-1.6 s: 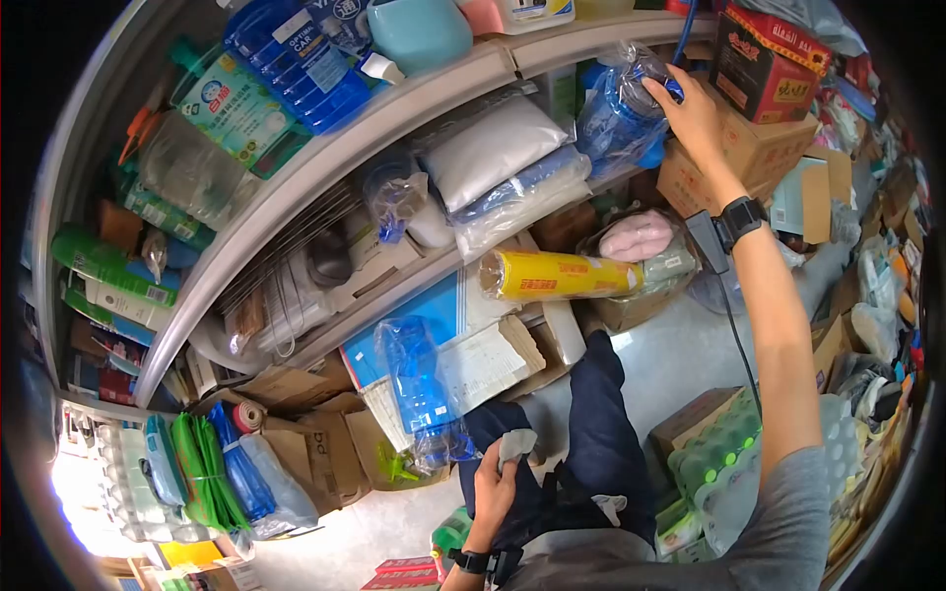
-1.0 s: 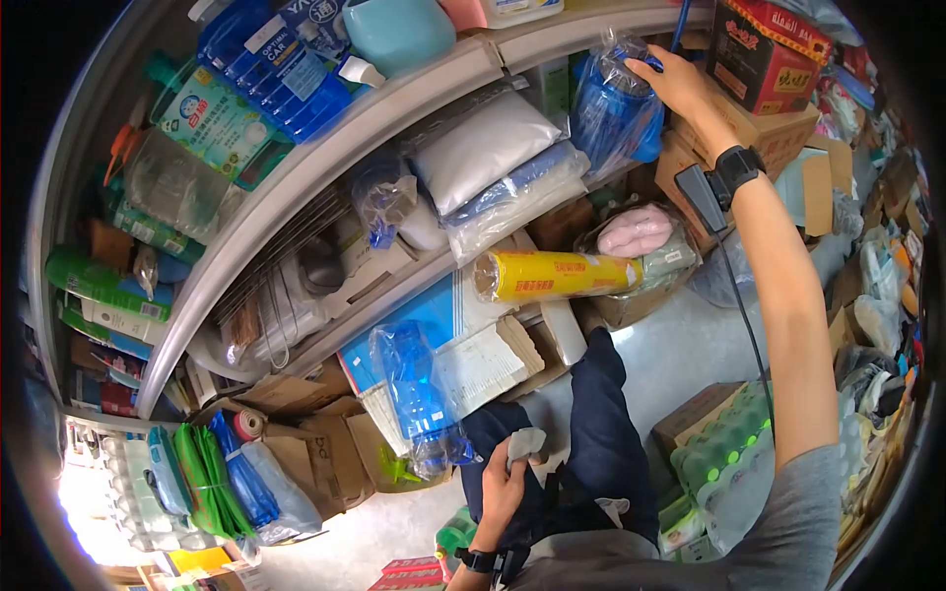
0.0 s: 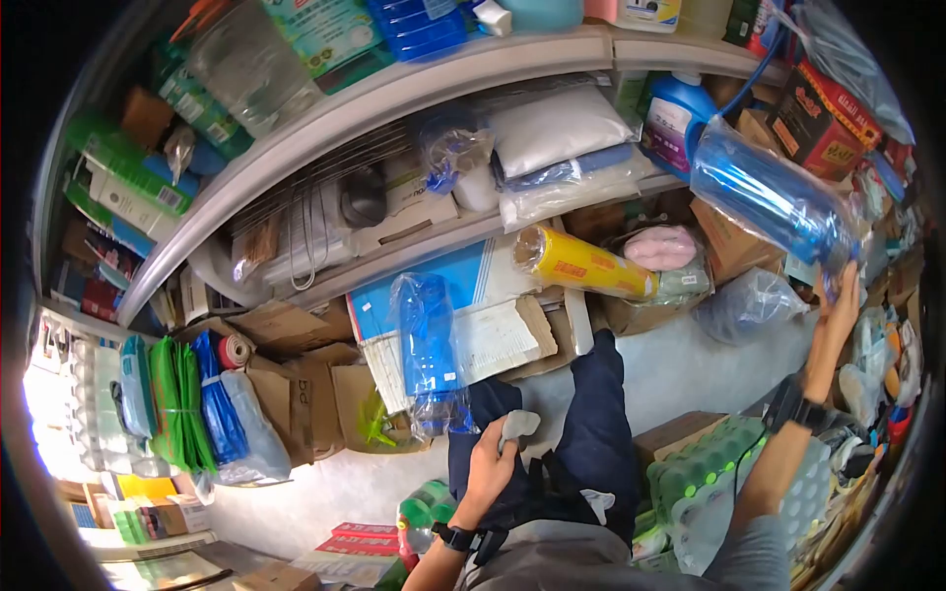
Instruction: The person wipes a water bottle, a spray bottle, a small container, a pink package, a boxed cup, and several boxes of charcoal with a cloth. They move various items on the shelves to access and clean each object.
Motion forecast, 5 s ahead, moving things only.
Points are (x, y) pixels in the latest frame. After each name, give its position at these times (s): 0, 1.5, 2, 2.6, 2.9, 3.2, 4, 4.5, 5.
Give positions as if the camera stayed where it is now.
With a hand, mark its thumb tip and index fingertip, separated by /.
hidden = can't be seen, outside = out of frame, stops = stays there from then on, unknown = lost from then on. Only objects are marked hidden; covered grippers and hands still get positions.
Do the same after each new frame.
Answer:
blue water bottle in plastic wrap: (772, 199) (502, 104) (498, 117) stops
blue water bottle in plastic wrap: (430, 350) (430, 350) (430, 350) (430, 350) (428, 351) (428, 351) (474, 338) (494, 364) (507, 367)
gray cloth: (519, 426) (466, 432) (476, 433) (456, 438) (424, 449) (386, 448) (462, 417) (394, 418) (455, 419)
left hand: (515, 436)/(512, 417) (465, 443)/(459, 424) (473, 444)/(469, 424) (454, 451)/(448, 431) (424, 464)/(415, 443) (380, 454)/(372, 439) (448, 420)/(456, 403) (375, 429)/(368, 410) (464, 439)/(449, 405)
right hand: (852, 267)/(846, 258) (502, 96)/(525, 103) (474, 129)/(481, 149) (496, 284)/(503, 263) (413, 402)/(460, 349) (450, 408)/(478, 382) (478, 398)/(468, 397) (528, 447)/(521, 423) (549, 477)/(534, 445)

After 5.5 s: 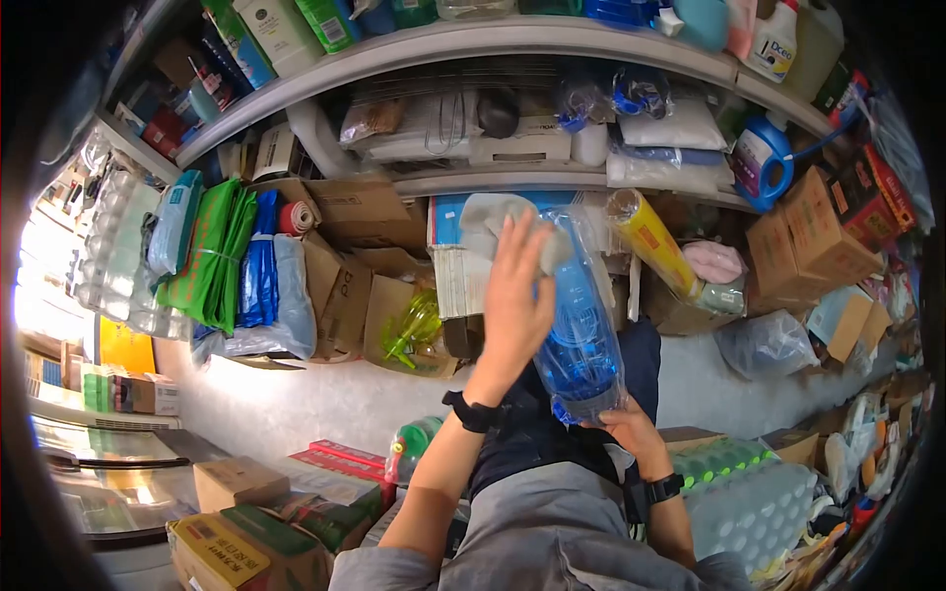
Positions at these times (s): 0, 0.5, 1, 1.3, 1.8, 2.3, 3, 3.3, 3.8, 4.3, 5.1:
blue water bottle in plastic wrap: (576, 318) (590, 296) (692, 263) (756, 222) (731, 140) (706, 107) (695, 108) (702, 105) stops
gray cloth: (506, 229) (561, 301) (581, 366) (571, 369) (576, 367) (575, 346) (565, 345) (554, 358) (538, 261) (529, 227) (523, 231)
blue and white cardboard box: (466, 259) (466, 259) (466, 259) (466, 259) (466, 259) (466, 259) (466, 259) (466, 259) (592, 240) (576, 248) (559, 250)
left hand: (539, 276)/(546, 226) (556, 326)/(559, 282) (573, 391)/(581, 359) (565, 383)/(570, 356) (569, 379)/(573, 354) (571, 358)/(572, 337) (561, 356)/(563, 336) (547, 355)/(548, 342) (513, 246)/(529, 237) (507, 209)/(520, 206) (502, 211)/(515, 211)
right hand: (601, 415)/(593, 378) (618, 397)/(607, 370) (701, 354)/(686, 342) (772, 304)/(757, 294) (749, 162)/(737, 161) (697, 108)/(713, 112) (690, 120)/(714, 91) (705, 137)/(726, 107) (679, 291)/(699, 273) (624, 359)/(632, 343) (622, 367)/(622, 357)

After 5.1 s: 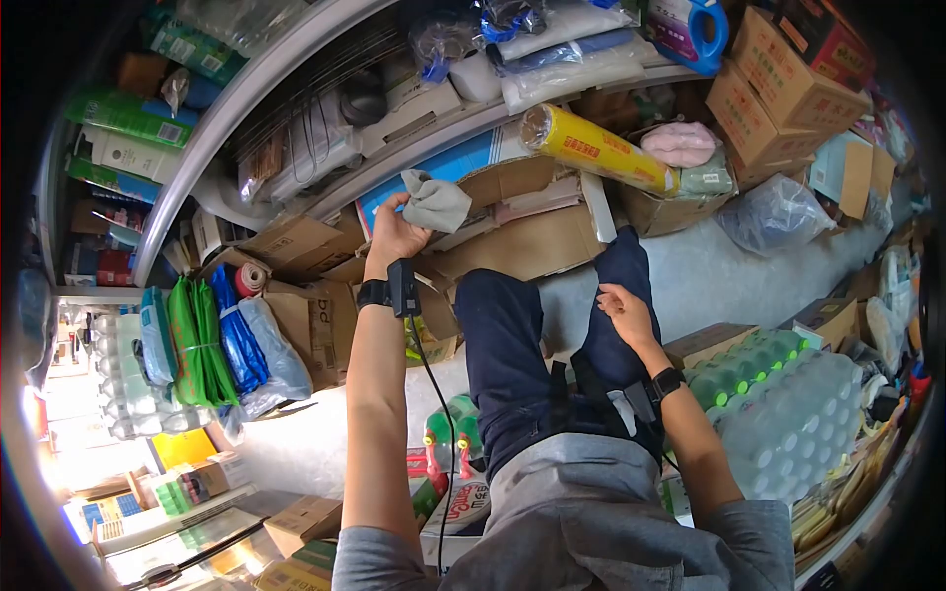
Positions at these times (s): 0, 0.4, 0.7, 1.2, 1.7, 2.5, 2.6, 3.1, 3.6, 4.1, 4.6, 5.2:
gray cloth: (436, 202) (438, 207) (458, 241) (507, 315) (544, 269) (552, 134) (576, 140) (745, 124) (730, 77) (762, 75) (728, 139) (550, 314)
blue and white cardboard box: (485, 204) (484, 205) (479, 204) (465, 207) stops
yellow roll of cling film: (599, 149) (599, 149) (599, 149) (599, 149) (599, 149) (615, 157) (625, 161) (704, 144) (698, 129) (712, 131) (720, 130) (720, 130)
left hand: (405, 193)/(420, 187) (408, 196)/(422, 190) (428, 225)/(441, 219) (484, 297)/(497, 292) (534, 296)/(542, 281) (507, 331)/(518, 322) (510, 326)/(523, 320) (521, 332)/(534, 325) (525, 329)/(536, 321) (513, 332)/(523, 326) (530, 319)/(539, 312) (550, 323)/(541, 290)
right hand: (604, 300)/(601, 288) (605, 299)/(601, 288) (605, 297)/(600, 288) (603, 299)/(600, 289) (563, 271)/(556, 249) (573, 165)/(559, 149) (596, 179)/(586, 161) (757, 139)/(757, 116) (733, 87)/(741, 76) (770, 88)/(770, 72) (731, 144)/(744, 124) (558, 317)/(553, 306)

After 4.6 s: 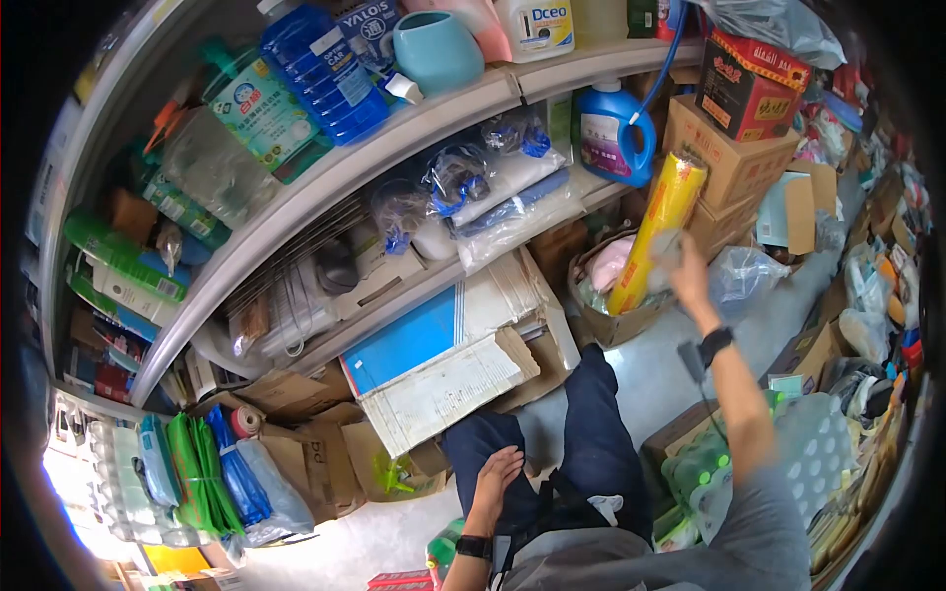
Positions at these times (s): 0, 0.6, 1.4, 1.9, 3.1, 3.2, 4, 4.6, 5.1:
gray cloth: (665, 251) (523, 450) (518, 421) (531, 344) (380, 279) (377, 268) hidden outside outside
white spray bottle with red trigger: (540, 27) (540, 27) (540, 27) (540, 27) (556, 23) (560, 12) (547, 77) (572, 69) (587, 66)
left hand: (507, 456)/(515, 448) (523, 459)/(512, 432) (512, 418)/(510, 401) (522, 346)/(522, 324) (352, 276)/(368, 257) (352, 264)/(365, 246) unknown
right hand: (668, 256)/(679, 231) (530, 453)/(525, 442) (543, 272)/(538, 256) (598, 90)/(594, 74) outside outside outside outside outside

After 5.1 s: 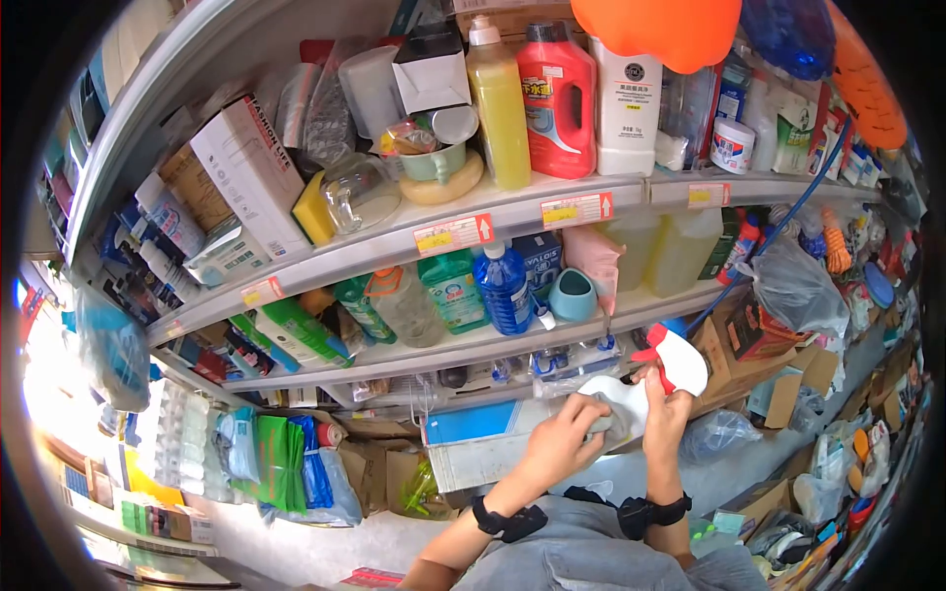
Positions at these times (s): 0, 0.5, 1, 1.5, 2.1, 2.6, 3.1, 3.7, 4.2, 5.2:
gray cloth: (602, 421) (589, 411) (598, 401) (545, 381) (546, 414) (525, 411) (563, 423) (562, 408) (575, 434) (499, 408)
white spray bottle with red trigger: (633, 396) (625, 392) (613, 363) (616, 388) (596, 379) (566, 379) (613, 378) (625, 382) (634, 385) (647, 364)
left hand: (601, 439)/(603, 416) (578, 413)/(586, 388) (586, 431)/(597, 401) (534, 365)/(528, 350) (544, 385)/(566, 372) (523, 381)/(550, 366) (565, 397)/(596, 396) (548, 397)/(545, 386) (570, 417)/(572, 410) (494, 402)/(499, 384)
right hand: (650, 373)/(644, 370) (626, 371)/(619, 371) (667, 332)/(657, 328) (667, 358)/(654, 353) (632, 352)/(621, 344) (552, 389)/(566, 361) (613, 375)/(634, 356) (638, 371)/(652, 353) (652, 373)/(665, 357) (648, 367)/(663, 346)

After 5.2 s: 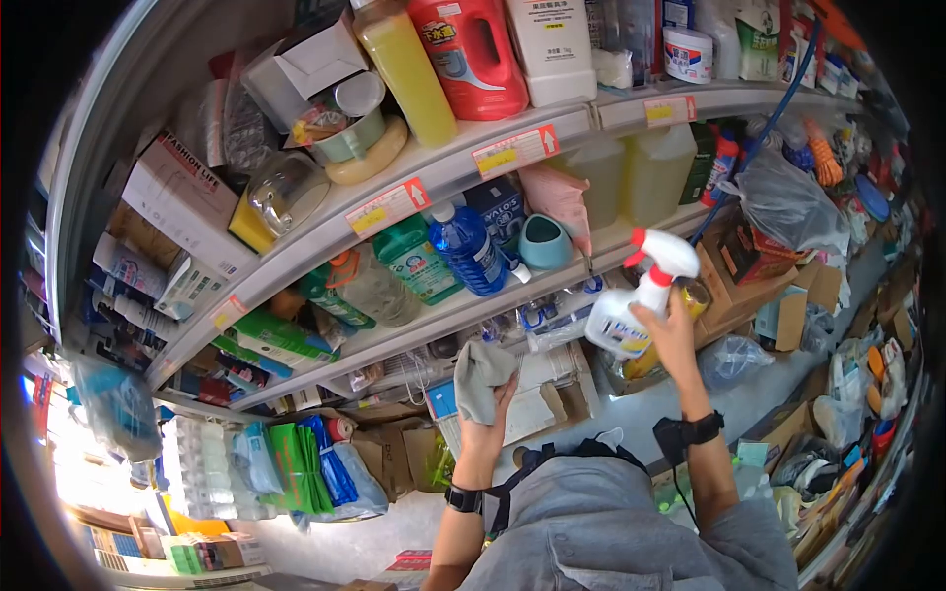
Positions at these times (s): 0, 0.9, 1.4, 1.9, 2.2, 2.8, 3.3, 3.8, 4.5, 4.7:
gray cloth: (480, 378) (490, 402) (503, 410) (522, 431) (507, 422) (442, 411) (426, 416) (410, 419) stops
white spray bottle with red trigger: (631, 307) (614, 212) (618, 209) (613, 202) stops
left hand: (472, 373)/(477, 352) (464, 395)/(487, 379) (487, 404)/(501, 389) (506, 429)/(517, 413) (492, 419)/(506, 404) (430, 403)/(447, 393) (410, 407)/(433, 399) (393, 413)/(415, 402) stops
right hand: (633, 310)/(647, 284) (609, 211)/(613, 189) (621, 218)/(632, 195) (601, 262)/(599, 244) (566, 271)/(562, 242) (551, 269)/(556, 256) (543, 259)/(551, 244) (557, 261)/(566, 239) (579, 206)/(585, 206) (580, 199)/(582, 199)

